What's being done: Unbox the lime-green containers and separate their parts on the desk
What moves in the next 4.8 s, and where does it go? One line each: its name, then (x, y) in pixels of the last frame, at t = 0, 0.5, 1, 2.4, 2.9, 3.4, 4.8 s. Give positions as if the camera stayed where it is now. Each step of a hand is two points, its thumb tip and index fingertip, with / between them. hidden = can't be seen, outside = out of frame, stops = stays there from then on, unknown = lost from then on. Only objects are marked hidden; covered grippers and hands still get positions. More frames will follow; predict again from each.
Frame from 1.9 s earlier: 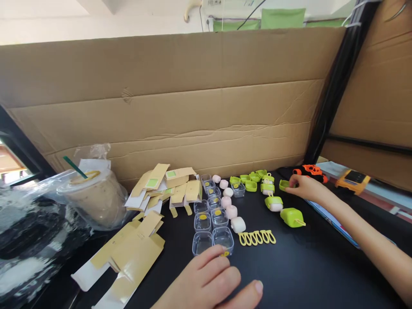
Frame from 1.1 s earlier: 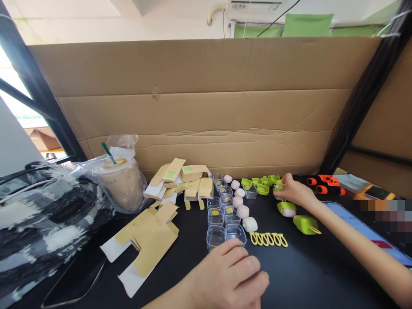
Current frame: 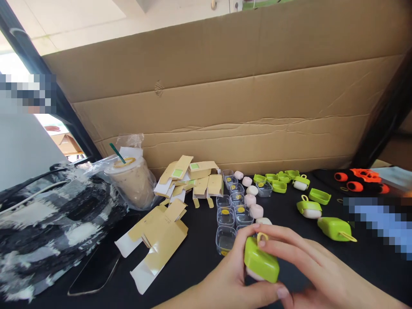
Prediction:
lime-green container cap: (261, 260) (263, 276) (278, 273) (317, 176) (259, 229) (259, 239) (315, 220)
pale rounded insert: (255, 275) (255, 300) (262, 287) hidden (262, 201) stops
yellow hanging loop: (262, 239) (261, 252) (284, 258) (309, 183) (267, 228) (273, 245) (260, 237)
left hand: (289, 302)/(266, 228) outside/(256, 224) unknown
right hand: (279, 277)/(256, 248) (278, 300)/(256, 258) (288, 305)/(261, 254) (301, 191)/(305, 170) (270, 241)/(263, 222) (270, 248)/(271, 250) (302, 245)/(306, 207)

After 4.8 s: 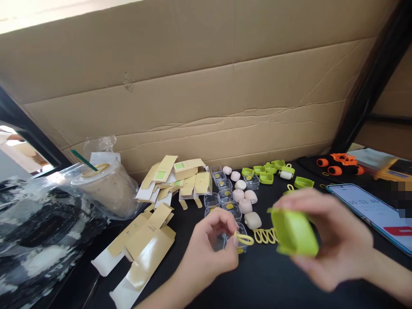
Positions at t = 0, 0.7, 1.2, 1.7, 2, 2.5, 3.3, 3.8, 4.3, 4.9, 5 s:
lime-green container cap: (294, 232) (345, 173) (348, 176) (306, 161) (286, 165) (281, 181) stops
yellow hanging loop: (245, 239) (306, 235) (303, 236) stops
lime-green container cap: (294, 195) (294, 195) (294, 195) (294, 195) (294, 195) (294, 195) (257, 216) (249, 247) (251, 261) (255, 261) (258, 255)
pale rounded insert: (297, 201) (297, 201) (297, 201) (297, 201) (297, 201) (297, 201) (247, 227) (240, 257) (247, 277) (251, 280) (253, 275)
yellow hanging loop: (290, 187) (290, 187) (290, 187) (290, 187) (290, 187) (290, 187) (264, 206) (252, 229) (258, 234) (267, 242) (269, 243)
left hand: (244, 245)/(236, 240) (304, 228)/(308, 230) (299, 229)/(299, 231) (275, 224)/(278, 225) (210, 235)/(219, 226) (206, 237)/(213, 231) (239, 223)/(254, 222) (266, 272)/(248, 233) (267, 290)/(238, 210) outside/(238, 213) (274, 308)/(239, 217)
right hand: (287, 243)/(288, 206) (332, 185)/(332, 154) (334, 189)/(336, 153) (295, 169)/(308, 154) (278, 170)/(284, 169) (277, 179)/(279, 177) (263, 214)/(243, 202) (263, 268)/(232, 245) (266, 278)/(229, 273) (278, 286)/(238, 264) (277, 276)/(243, 249)

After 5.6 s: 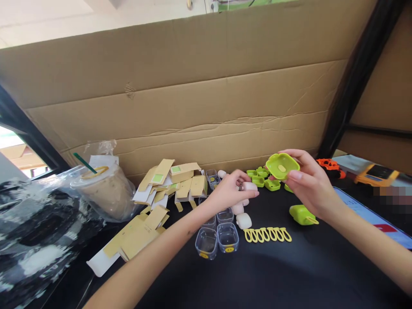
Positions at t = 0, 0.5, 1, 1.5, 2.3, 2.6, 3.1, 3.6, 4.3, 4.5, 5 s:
lime-green container cap: (282, 166) (270, 172) (252, 191) (245, 195) (254, 196) (254, 200) (284, 159) (277, 165) (259, 188) stops
pale rounded insert: (250, 188) (257, 206) (250, 210) stops
yellow hanging loop: (282, 168) (270, 174) (260, 188) (254, 192) (262, 195) (246, 197) (302, 234) (294, 234) stops
left hand: (260, 197)/(250, 183) (260, 217)/(261, 208) (252, 193)/(252, 191) (252, 195)/(252, 194) (258, 200)/(253, 196) (253, 202)/(241, 199) (298, 231)/(299, 232) (291, 230)/(293, 232) (304, 266)/(300, 254) (288, 252)/(289, 245) (241, 193)/(248, 196)
right hand: (285, 171)/(283, 155) (269, 176)/(269, 162) (250, 202)/(249, 180) (252, 194)/(253, 195) (254, 210)/(247, 185) (259, 213)/(251, 189) (281, 169)/(286, 150) (274, 173)/(281, 158) (261, 196)/(262, 195) (260, 179)/(260, 174) (270, 164)/(272, 162)

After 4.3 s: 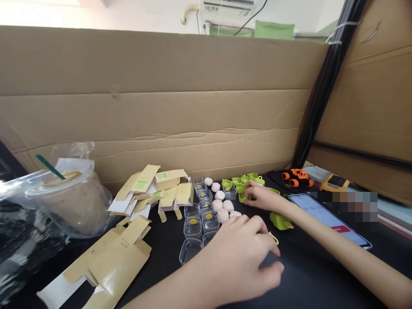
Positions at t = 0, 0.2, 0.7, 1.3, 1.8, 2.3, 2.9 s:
lime-green container cap: (259, 181) (259, 180) (258, 177) (218, 197) (223, 202) (225, 201) (264, 163)
pale rounded insert: hidden hidden (259, 181) (225, 202) (229, 211) (228, 214) (243, 196)
yellow hanging loop: (260, 178) (260, 176) (260, 173) hidden hidden hidden (264, 164)
left hand: (283, 270)/(280, 258) (270, 256)/(271, 250) (228, 200)/(234, 203) (228, 191)/(232, 196) (241, 212)/(234, 193) (233, 229)/(226, 189) (244, 205)/(245, 195)
right hand: (246, 204)/(247, 202) (245, 187)/(245, 182) (254, 172)/(255, 170) (235, 209)/(229, 191) (241, 215)/(227, 199) (239, 220)/(225, 196) (261, 176)/(260, 157)

